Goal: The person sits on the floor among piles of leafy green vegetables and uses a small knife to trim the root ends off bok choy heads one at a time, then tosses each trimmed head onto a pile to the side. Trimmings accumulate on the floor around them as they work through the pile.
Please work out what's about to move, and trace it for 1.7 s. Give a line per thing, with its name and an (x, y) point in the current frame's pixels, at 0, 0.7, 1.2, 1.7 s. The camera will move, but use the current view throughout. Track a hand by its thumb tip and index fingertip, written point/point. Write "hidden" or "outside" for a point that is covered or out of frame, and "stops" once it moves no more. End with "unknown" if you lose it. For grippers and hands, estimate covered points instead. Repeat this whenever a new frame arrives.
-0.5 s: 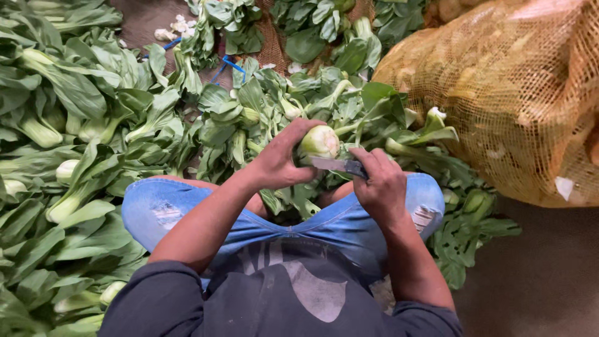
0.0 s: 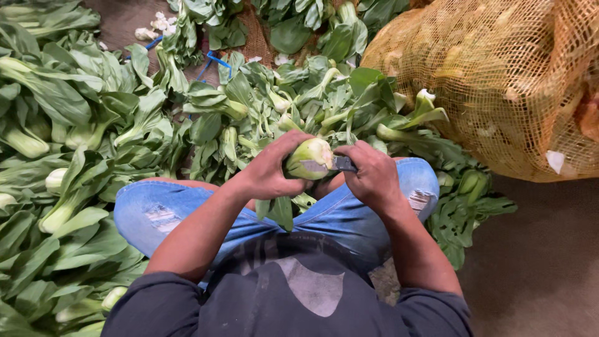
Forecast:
small black-handled knife: (335, 164) (356, 142) (417, 133) (410, 86)
bok choy head: (310, 158) (322, 133) (385, 26) hidden
leafy bok choy stalk: hidden hidden (363, 153) (358, 116)
left hand: (305, 186)/(316, 143) (322, 156)/(324, 112) (387, 59)/(381, 24) (347, 138)/(351, 114)
right hand: (347, 166)/(339, 152) (321, 160)/(327, 125) (378, 146)/(365, 126) (383, 127)/(376, 103)

